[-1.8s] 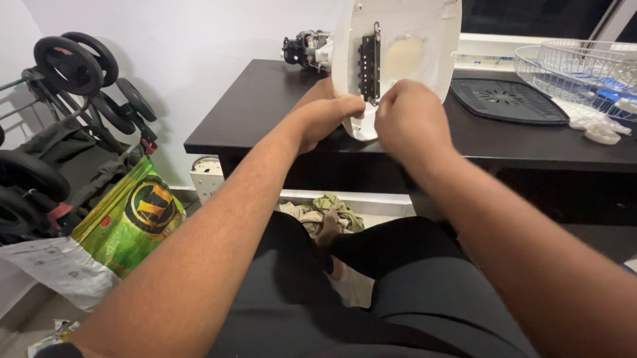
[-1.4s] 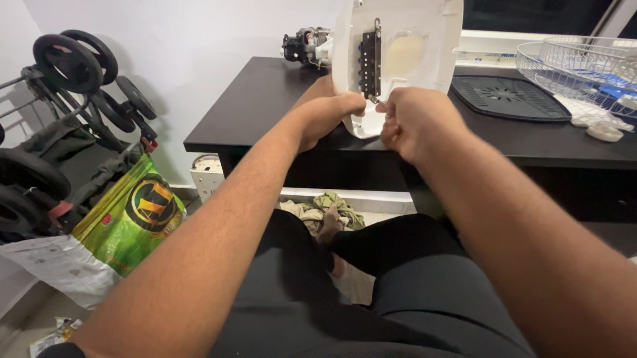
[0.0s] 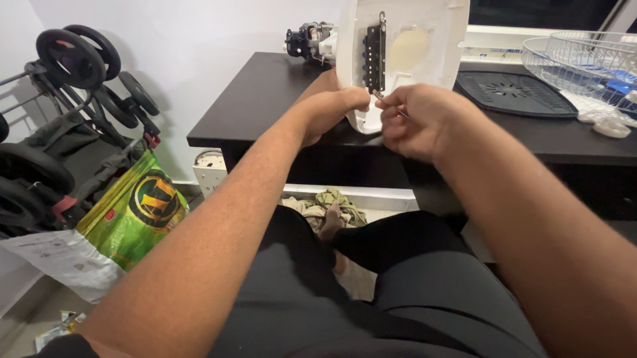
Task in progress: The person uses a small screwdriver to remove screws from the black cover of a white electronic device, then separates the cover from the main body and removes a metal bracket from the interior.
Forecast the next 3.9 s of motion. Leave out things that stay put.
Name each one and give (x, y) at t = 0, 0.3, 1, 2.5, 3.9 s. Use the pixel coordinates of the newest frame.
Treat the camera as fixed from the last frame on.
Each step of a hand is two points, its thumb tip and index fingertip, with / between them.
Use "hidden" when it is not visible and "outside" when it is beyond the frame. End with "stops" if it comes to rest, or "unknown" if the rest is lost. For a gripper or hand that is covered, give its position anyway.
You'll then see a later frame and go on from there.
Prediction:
small blue screwdriver: (390, 104) (387, 101) (384, 101) hidden (400, 86)
right hand: (385, 100)/(381, 104) (395, 101)/(390, 106) (396, 102)/(386, 108) (390, 94)/(395, 100) (379, 97)/(390, 98)

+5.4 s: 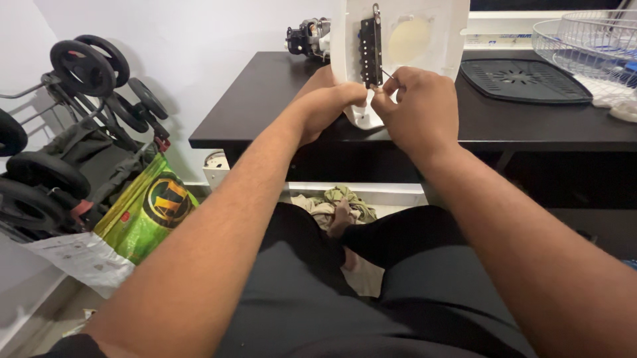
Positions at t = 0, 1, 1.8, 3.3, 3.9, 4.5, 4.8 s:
small blue screwdriver: (389, 77) hidden (506, 109) (511, 113) stops
left hand: (363, 98)/(367, 96) (363, 96)/(369, 87) (361, 100)/(364, 87) (358, 102)/(363, 85) (357, 101)/(363, 85) (357, 102)/(360, 84) (347, 96)/(350, 73)
right hand: (376, 94)/(389, 95) (422, 68)/(423, 75) (509, 58)/(504, 63) outside outside outside outside

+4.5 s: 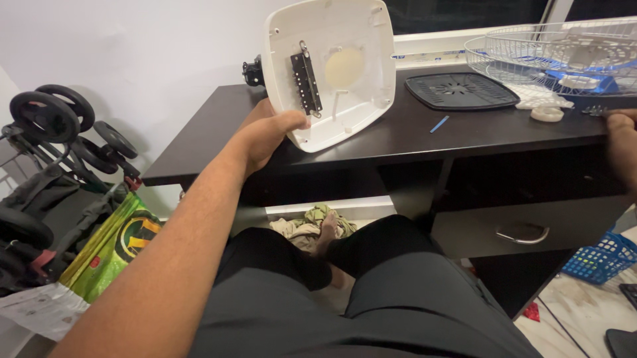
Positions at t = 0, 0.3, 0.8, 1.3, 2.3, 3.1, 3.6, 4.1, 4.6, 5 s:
white plastic fan base with switch bracket and motor: (331, 73) (329, 72) (290, 61) (306, 56) (320, 85) (314, 81) (347, 110) (363, 113) stops
small blue screwdriver: (439, 124) (439, 124) (439, 124) (443, 130) (451, 142) (427, 175) (384, 171) (347, 180) (347, 183) (344, 187)
left hand: (306, 125)/(311, 107) (296, 120)/(300, 98) (226, 52)/(243, 15) (241, 58)/(255, 12) (265, 27)/(262, 36) (281, 38)/(277, 54) (287, 102)/(308, 122) (300, 133)/(342, 143) (299, 143)/(337, 144) (298, 146)/(335, 143)
right hand: (619, 116)/(608, 118) (608, 129)/(602, 125) (508, 149)/(506, 133) (449, 169)/(436, 129) (460, 146)/(462, 135) (427, 185)/(413, 186) (393, 184)/(374, 186) (360, 182)/(340, 196) (356, 185)/(338, 196) (353, 190)/(332, 194)

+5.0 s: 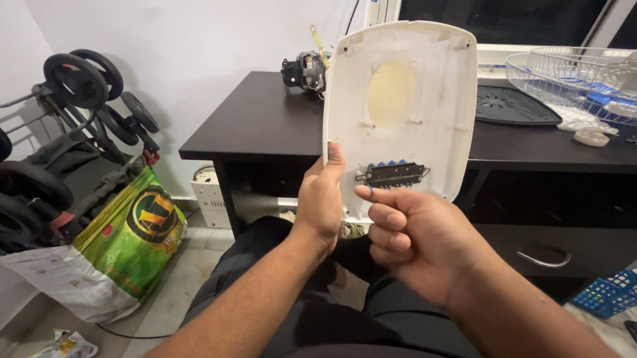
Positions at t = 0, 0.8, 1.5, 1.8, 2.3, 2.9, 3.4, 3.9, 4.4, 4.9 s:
white plastic fan base with switch bracket and motor: (400, 119) (400, 119) (408, 114) (418, 95) (396, 88) (399, 87) (401, 86) (402, 91) (397, 89) (410, 88)
small blue screwdriver: (370, 187) (376, 184) (377, 178) (383, 129) (404, 63) (401, 66) (393, 59) (395, 63) (389, 59) (402, 65)
left hand: (329, 140)/(364, 142) (329, 141)/(364, 145) (340, 128)/(372, 135) (373, 64)/(384, 86) outside/(411, 24) outside/(410, 34) outside/(406, 19) (426, 5)/(412, 19) (425, 3)/(413, 23) (423, 7)/(410, 29)
right hand: (380, 191)/(357, 193) (381, 191)/(367, 201) (386, 178)/(368, 193) (404, 130)/(379, 145) (421, 58)/(385, 57) (413, 61)/(389, 62) (402, 55)/(389, 75) (406, 62)/(387, 82) (417, 71)/(427, 89) (417, 64)/(407, 81)

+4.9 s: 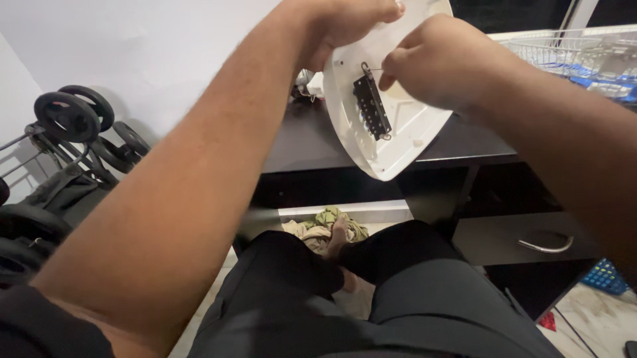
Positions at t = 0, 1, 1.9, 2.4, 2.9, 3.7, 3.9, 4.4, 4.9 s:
white plastic fan base with switch bracket and motor: (390, 89) (387, 64) stops
small blue screwdriver: (377, 70) hidden (374, 127) hidden hidden hidden hidden hidden hidden
left hand: (392, 10)/(385, 32) (354, 89)/(381, 105) (355, 140)/(376, 119) (355, 141)/(375, 119) (353, 139)/(374, 120) (355, 137)/(366, 122) (353, 140)/(368, 118) (356, 139)/(367, 123) (356, 136)/(362, 130)
right hand: (392, 68)/(385, 85) (379, 116)/(389, 127) (383, 124)/(384, 131) (380, 122)/(387, 131) (376, 116)/(384, 123) (382, 125)/(396, 126) (378, 125)/(390, 120) (379, 116)/(389, 125) (381, 124)/(395, 129)

